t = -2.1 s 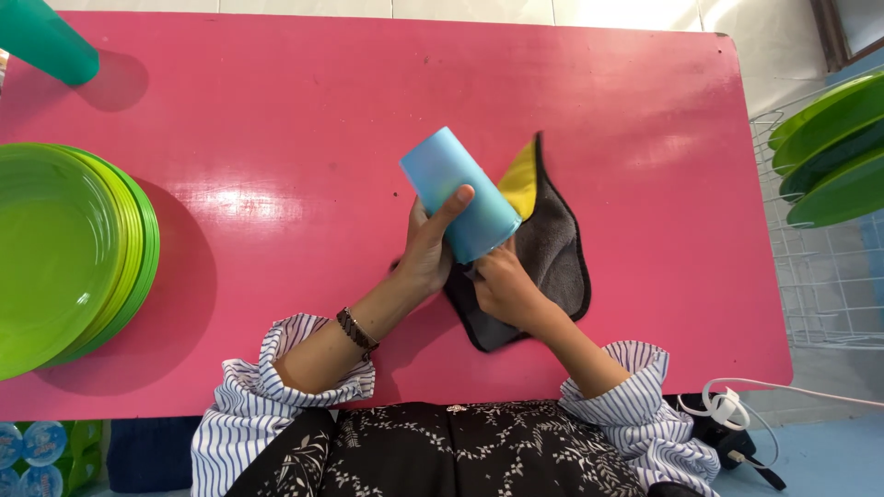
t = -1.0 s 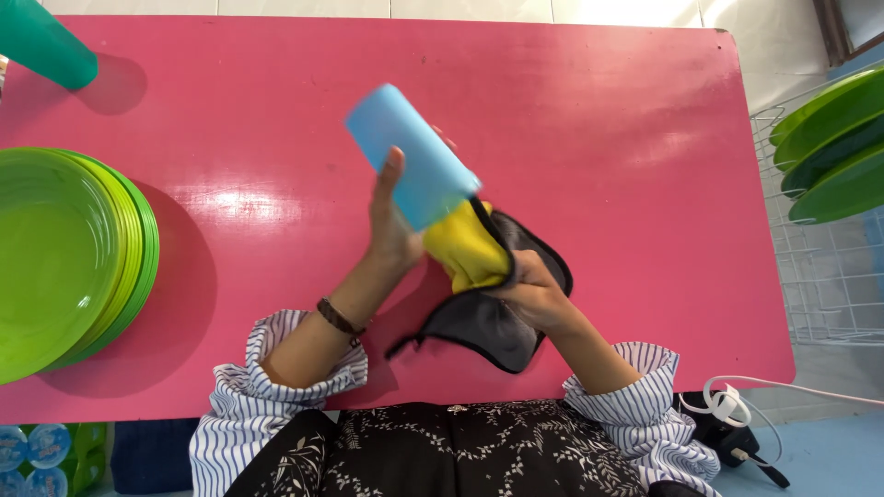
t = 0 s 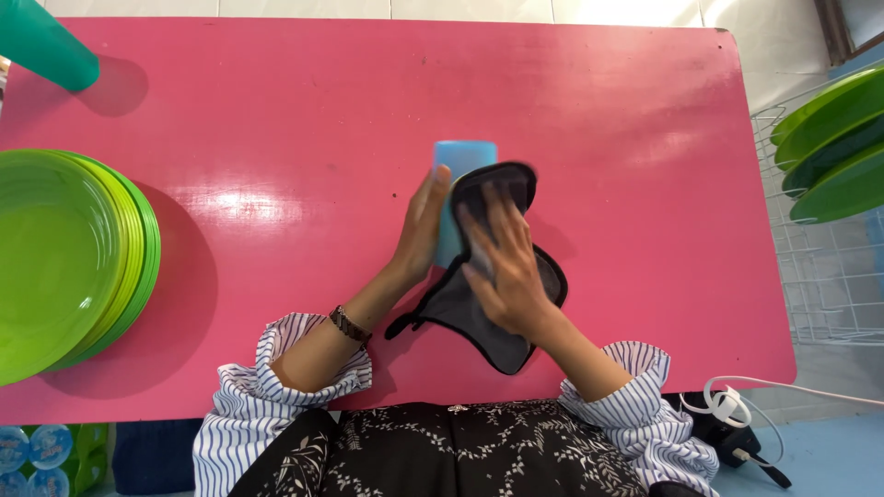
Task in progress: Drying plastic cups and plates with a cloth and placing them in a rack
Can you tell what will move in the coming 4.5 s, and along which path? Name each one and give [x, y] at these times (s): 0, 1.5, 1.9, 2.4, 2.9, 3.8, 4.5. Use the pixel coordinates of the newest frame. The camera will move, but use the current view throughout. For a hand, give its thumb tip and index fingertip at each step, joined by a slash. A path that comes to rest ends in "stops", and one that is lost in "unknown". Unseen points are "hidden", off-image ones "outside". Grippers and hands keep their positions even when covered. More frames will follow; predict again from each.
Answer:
light blue plastic cup: [461, 197] [488, 235] [492, 228] [494, 194] [490, 191] [476, 177] [545, 285]
grey and yellow cloth: [490, 273] [536, 270] [538, 238] [508, 263] [497, 263] [506, 263] [526, 222]
left hand: [448, 170]/[466, 166] [468, 281]/[479, 178] [472, 270]/[487, 184] [494, 219]/[490, 162] [491, 211]/[487, 160] [486, 250]/[463, 134] [546, 299]/[568, 250]
right hand: [465, 263]/[462, 211] [544, 214]/[543, 209] [550, 219]/[542, 203] [506, 233]/[533, 192] [493, 249]/[521, 186] [518, 247]/[511, 234] [606, 254]/[561, 195]

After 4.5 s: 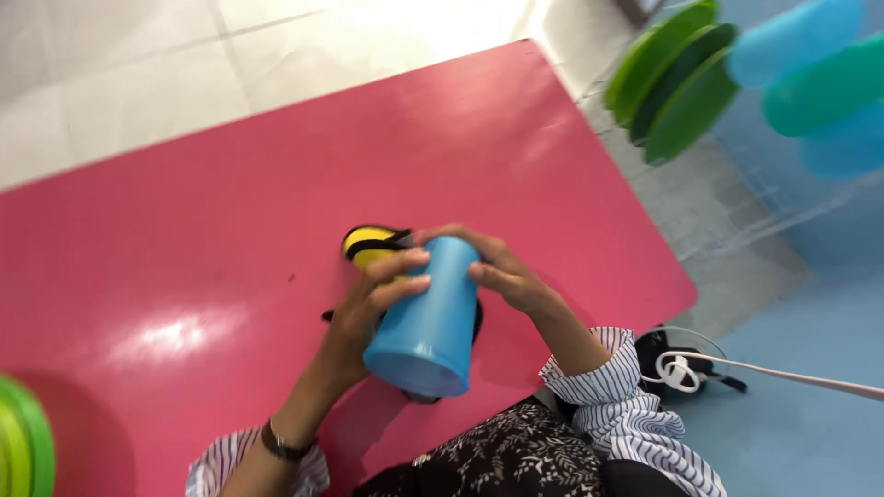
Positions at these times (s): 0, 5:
light blue plastic cup: [428, 318] [734, 11]
left hand: [435, 329]/[430, 280] outside
right hand: [465, 270]/[419, 229] [403, 383]/[400, 332]

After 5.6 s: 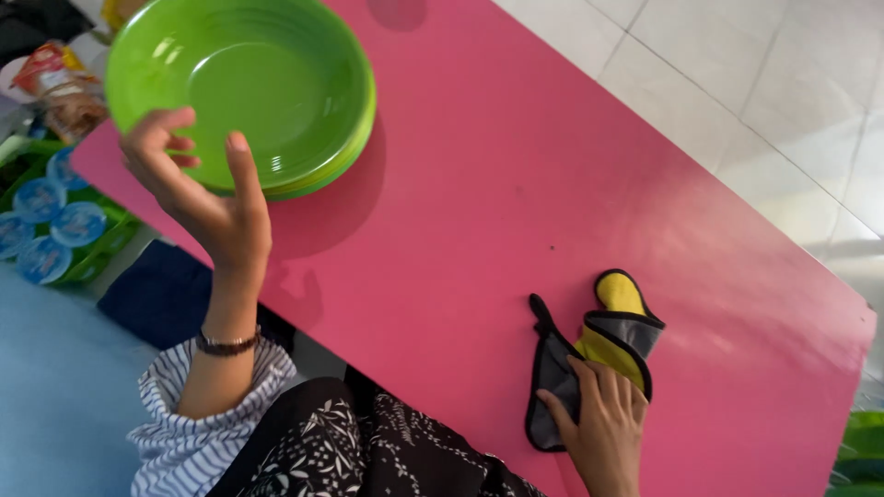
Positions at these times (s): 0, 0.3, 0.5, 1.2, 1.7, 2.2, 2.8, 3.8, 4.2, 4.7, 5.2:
grey and yellow cloth: [598, 359] [598, 359] [598, 359] [639, 352] [674, 394] [661, 388] [633, 363] [642, 398] [687, 404] [667, 399] [662, 395]
green plastic plate: [238, 86] [244, 85] [223, 90] [220, 64] [575, 243] [601, 297] [609, 318] [607, 280] [605, 297] [606, 311] [612, 312]
left hand: [221, 132]/[188, 116] [171, 103]/[93, 78] [142, 107]/[82, 86] [93, 108]/[106, 53] [498, 201]/[494, 191] [538, 242]/[562, 250] [530, 237]/[581, 267] [522, 211]/[565, 236] [530, 219]/[568, 241] [540, 232]/[579, 255] [559, 242]/[583, 253]
right hand: [543, 395]/[571, 359] [582, 395]/[569, 375] [523, 416]/[544, 381] [594, 382]/[610, 369] [663, 406]/[674, 426] [561, 323]/[575, 322] [544, 302]/[566, 279] [532, 349]/[531, 313] [599, 331]/[637, 292] [570, 347]/[555, 333] [567, 337]/[553, 317]

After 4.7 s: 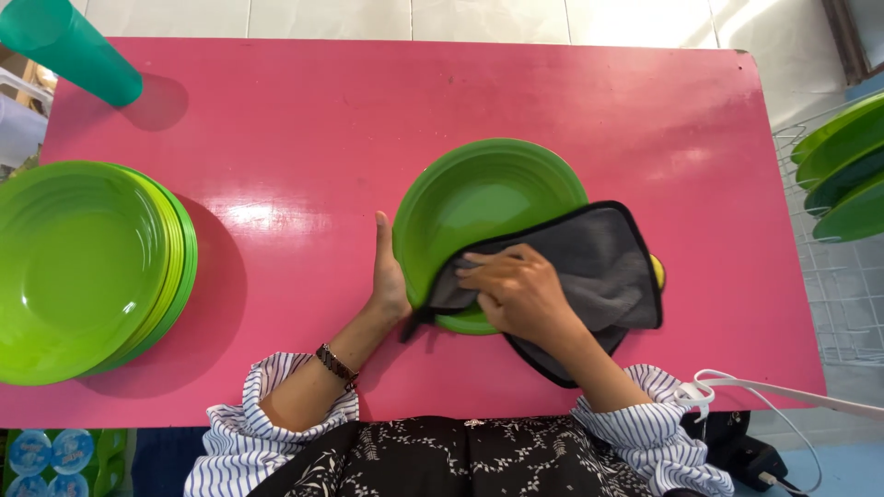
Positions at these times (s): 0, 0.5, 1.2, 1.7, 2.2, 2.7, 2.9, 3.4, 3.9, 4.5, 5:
grey and yellow cloth: [564, 283] [558, 282] [560, 272] [540, 292] [535, 284] [516, 296] [539, 277] [555, 268] [565, 304] [530, 332] [574, 277]
green plastic plate: [490, 236] [491, 236] [490, 236] [490, 238] [495, 242] [496, 239] [507, 258] [506, 264] [475, 223] [484, 229] [487, 231]
left hand: [384, 215]/[440, 205] [397, 216]/[438, 203] [383, 216]/[431, 212] [384, 222]/[433, 215] [389, 223]/[430, 223] [405, 233]/[444, 223] [407, 233]/[452, 232] [408, 243]/[453, 243] [371, 229]/[373, 220] [374, 223]/[418, 240] [385, 228]/[418, 213]
right hand: [482, 286]/[460, 285] [475, 279]/[450, 273] [483, 263]/[454, 249] [451, 290]/[429, 264] [453, 280]/[431, 247] [437, 305]/[413, 268] [459, 255]/[451, 213] [472, 244]/[474, 197] [486, 287]/[512, 236] [458, 315]/[431, 284] [501, 233]/[484, 200]

